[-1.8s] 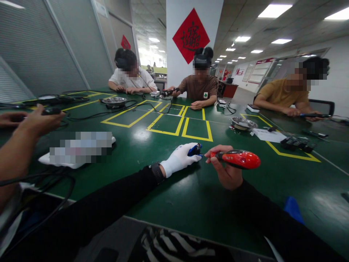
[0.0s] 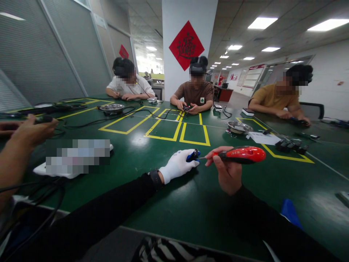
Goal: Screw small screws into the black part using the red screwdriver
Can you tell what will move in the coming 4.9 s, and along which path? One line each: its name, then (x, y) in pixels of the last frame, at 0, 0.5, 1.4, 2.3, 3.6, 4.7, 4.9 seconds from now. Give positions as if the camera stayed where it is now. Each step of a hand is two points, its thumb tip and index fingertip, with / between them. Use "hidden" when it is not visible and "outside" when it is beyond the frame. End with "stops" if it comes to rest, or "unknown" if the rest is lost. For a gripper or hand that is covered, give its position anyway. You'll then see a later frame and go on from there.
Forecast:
red and black screwdriver: (238, 155) (231, 155) (232, 153) (233, 149) (231, 147) (228, 151) (230, 150)
right hand: (214, 158)/(214, 154) (210, 158)/(210, 155) (210, 151)/(215, 148) (212, 148)/(215, 144) (216, 152)/(217, 145) (210, 155)/(210, 152) (211, 153)/(212, 151)

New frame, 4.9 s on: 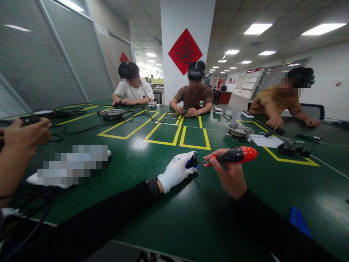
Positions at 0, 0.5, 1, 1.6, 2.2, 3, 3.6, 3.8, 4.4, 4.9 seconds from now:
red and black screwdriver: (232, 156) (233, 157) (234, 157) (230, 156) (230, 149) (234, 152) (231, 151) (234, 151) (248, 151) (234, 152)
left hand: (198, 169)/(198, 154) (199, 167)/(198, 155) (198, 166)/(198, 161) (198, 166)/(198, 163) (199, 166)/(198, 162) (199, 167)/(198, 163) (198, 167)/(198, 163) (198, 166)/(199, 161) (196, 169)/(195, 149) (197, 168)/(196, 147)
right hand: (212, 159)/(212, 157) (213, 160)/(214, 157) (212, 158)/(219, 154) (214, 159)/(216, 148) (215, 157)/(213, 151) (216, 157)/(219, 149) (216, 157)/(214, 148) (218, 155)/(217, 152) (241, 146)/(237, 149) (227, 148)/(227, 149)

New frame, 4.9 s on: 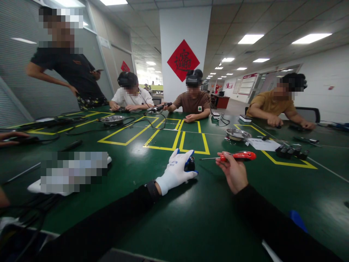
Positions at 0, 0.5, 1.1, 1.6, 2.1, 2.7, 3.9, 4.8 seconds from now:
red and black screwdriver: (232, 156) (222, 158) (209, 161) (215, 158) (237, 157) (233, 163) (232, 170) (233, 169)
left hand: (196, 173)/(194, 152) (173, 151)/(172, 146) (177, 158)/(177, 152) (176, 156)/(176, 153) (188, 160)/(186, 151) (196, 175)/(193, 155) (196, 171)/(193, 163) (195, 173)/(193, 162)
right hand: (225, 153)/(225, 154) (217, 156)/(218, 156) (209, 159)/(208, 158) (217, 155)/(216, 157) (241, 150)/(241, 155) (230, 155)/(230, 158) (223, 165)/(227, 164) (223, 165)/(228, 163)

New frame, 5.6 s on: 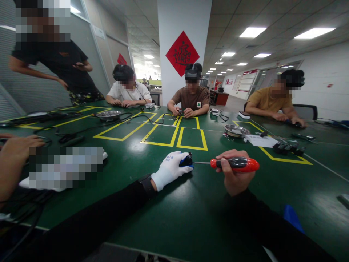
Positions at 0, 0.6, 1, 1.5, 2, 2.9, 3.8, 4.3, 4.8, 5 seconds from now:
red and black screwdriver: (230, 164) (230, 165) (230, 165) (229, 164) (229, 165) (229, 165) (241, 155) (237, 147) (233, 141) (232, 139)
right hand: (221, 160)/(225, 158) (221, 159)/(225, 158) (220, 159)/(225, 159) (220, 159)/(224, 158) (220, 160)/(224, 159) (219, 160)/(224, 159) (237, 164)/(234, 163) unknown

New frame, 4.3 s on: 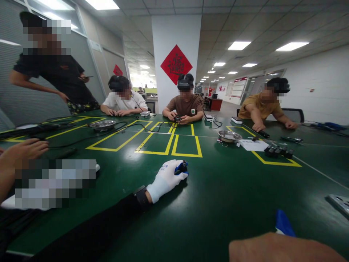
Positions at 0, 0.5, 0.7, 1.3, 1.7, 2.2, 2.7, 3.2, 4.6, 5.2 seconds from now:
red and black screwdriver: (223, 158) (220, 151) (218, 149) (208, 164) (206, 160) (224, 157) (223, 158) (222, 163) (213, 164) (214, 163)

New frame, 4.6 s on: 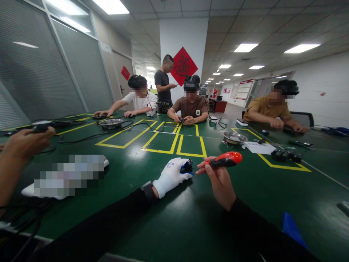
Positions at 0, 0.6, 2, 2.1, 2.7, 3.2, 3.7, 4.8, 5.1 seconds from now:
right hand: (208, 165)/(204, 162) (208, 165)/(205, 162) (208, 165)/(205, 161) (207, 164)/(206, 159) (205, 161)/(209, 157) (204, 163)/(210, 161) (203, 167)/(210, 163) (207, 166)/(205, 161) (210, 163)/(211, 154)

